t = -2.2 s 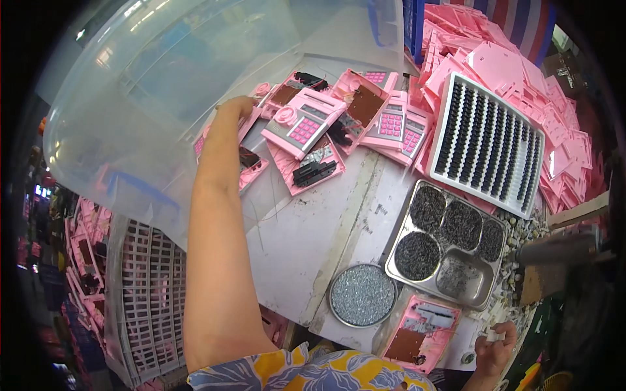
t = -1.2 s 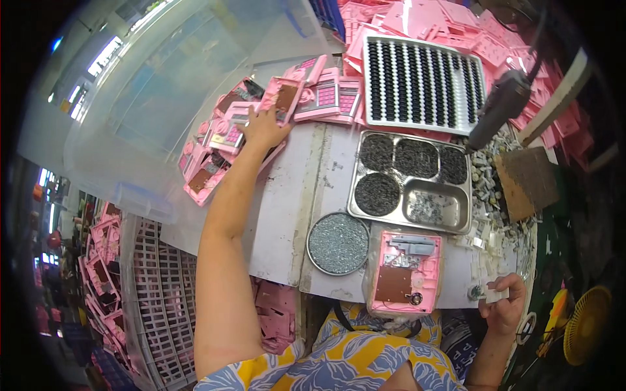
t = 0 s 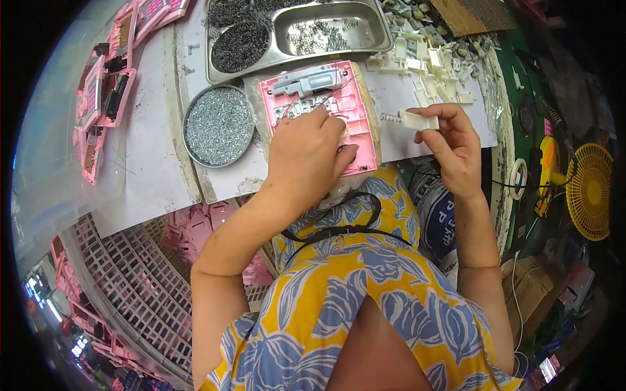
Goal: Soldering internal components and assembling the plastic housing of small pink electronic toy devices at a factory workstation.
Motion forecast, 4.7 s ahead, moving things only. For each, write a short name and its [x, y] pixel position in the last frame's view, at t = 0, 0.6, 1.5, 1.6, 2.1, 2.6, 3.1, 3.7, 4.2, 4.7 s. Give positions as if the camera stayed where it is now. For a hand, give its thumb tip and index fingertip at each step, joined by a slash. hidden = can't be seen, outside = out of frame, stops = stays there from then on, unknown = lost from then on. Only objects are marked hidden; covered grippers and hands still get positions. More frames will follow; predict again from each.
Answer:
white plastic latch with spring: [419, 120] [419, 123] [350, 130] stops
small silver motor: hidden hidden hidden hidden hidden hidden [441, 114] [470, 133] [469, 130] [446, 136]
left hand: [350, 145]/[340, 134] [354, 137]/[351, 130] [329, 164]/[329, 153] [329, 170]/[330, 155] [314, 167]/[316, 151] [397, 93]/[395, 90] [445, 115]/[428, 124] outside outside [340, 163]/[345, 156]
right hand: [423, 133]/[421, 111] [422, 137]/[424, 117] [359, 140]/[352, 127] [360, 143]/[353, 131] [438, 43]/[434, 40] [395, 94]/[396, 63] [450, 121]/[453, 113] [486, 144]/[481, 141] [468, 145]/[469, 119] [440, 138]/[432, 118]

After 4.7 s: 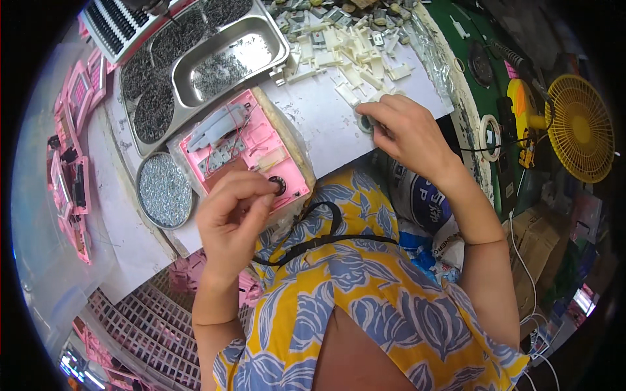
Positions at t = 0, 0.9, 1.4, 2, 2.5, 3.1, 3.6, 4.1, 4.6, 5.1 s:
small silver motor: [379, 127] [301, 181] [303, 201] [307, 184] [304, 140] [266, 131] [261, 131] [259, 131] stops
small gray plastic piece: hidden [300, 190] [293, 202] [301, 186] [293, 143] [259, 137] [254, 139] hidden hidden hidden
left hand: [269, 198]/[269, 191] [302, 199]/[277, 175] [288, 208]/[278, 200] [266, 187]/[253, 177] [245, 145]/[235, 143] [229, 171]/[219, 167] [220, 155]/[210, 155] [234, 165]/[227, 149] [216, 175]/[206, 176] [257, 154]/[261, 149]
right hand: [381, 125]/[364, 107] [313, 195]/[295, 156] [313, 216]/[302, 190] [321, 188]/[312, 176] [316, 147]/[302, 131] [279, 133]/[273, 117] [278, 126]/[272, 116] [256, 147]/[249, 139] [265, 146]/[260, 142] [284, 156]/[268, 149]

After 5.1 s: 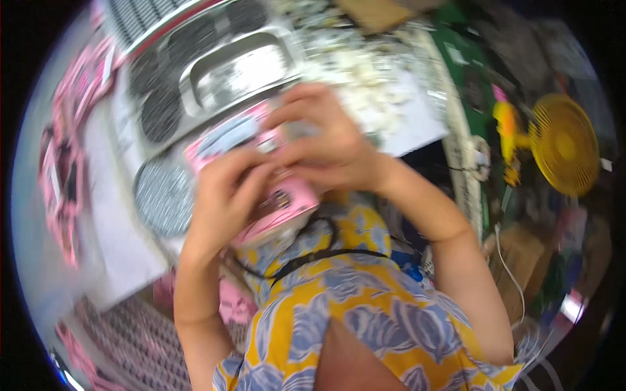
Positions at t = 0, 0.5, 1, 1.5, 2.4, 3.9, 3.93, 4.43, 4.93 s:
black-handled soldering iron: hidden [523, 112] [489, 136] [359, 172] [361, 173] [348, 164] [348, 164] [359, 161] [376, 151]
left hand: [268, 167]/[271, 163] [254, 160]/[254, 154] [267, 155]/[261, 149] [269, 157]/[264, 152] [270, 156]/[263, 148] [268, 150]/[261, 147] [268, 150]/[261, 147] [267, 148]/[260, 148] [263, 147]/[259, 149]
right hand: [295, 171]/[282, 163] [514, 98]/[514, 97] [507, 158]/[493, 133] [353, 182]/[354, 161] [357, 183]/[357, 167] [340, 171]/[338, 156] [339, 171]/[337, 156] [353, 168]/[350, 155] [370, 158]/[370, 143]

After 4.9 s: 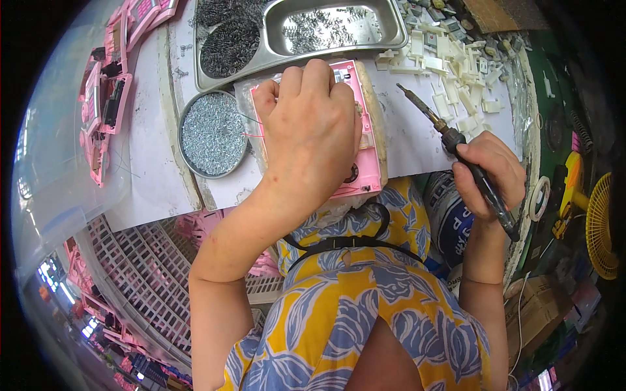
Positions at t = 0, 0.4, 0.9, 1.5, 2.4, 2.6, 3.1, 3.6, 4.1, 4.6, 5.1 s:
black-handled soldering iron: [465, 156] [474, 154] [458, 132] [348, 83] [412, 149] [402, 148] [397, 151] [402, 145] [396, 141] [396, 140] [449, 150]
left hand: [342, 110]/[336, 110] [324, 125]/[303, 109] [270, 142]/[267, 134] [305, 116]/[305, 112] [307, 116]/[297, 116] [304, 117]/[294, 116] [306, 116]/[296, 116] [306, 115]/[295, 117] [307, 113]/[297, 114] [308, 107]/[297, 111] [302, 111]/[294, 109]
right hand: [454, 161]/[463, 146] [465, 160]/[476, 143] [445, 139]/[455, 115] [334, 102]/[323, 49] [400, 157]/[404, 130] [390, 153]/[390, 130] [386, 153]/[381, 137] [393, 152]/[390, 133] [388, 148]/[382, 129] [388, 150]/[383, 128] [440, 159]/[448, 134]

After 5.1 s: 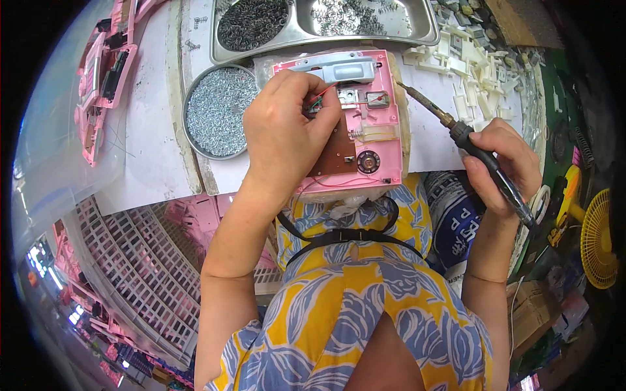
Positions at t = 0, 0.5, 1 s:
black-handled soldering iron: [473, 151] [490, 152] [407, 108]
left hand: [327, 94]/[319, 91] [365, 145]/[363, 129] [363, 145]/[358, 137]
right hand: [463, 158]/[475, 135] [474, 165]/[492, 137] [388, 134]/[396, 91]

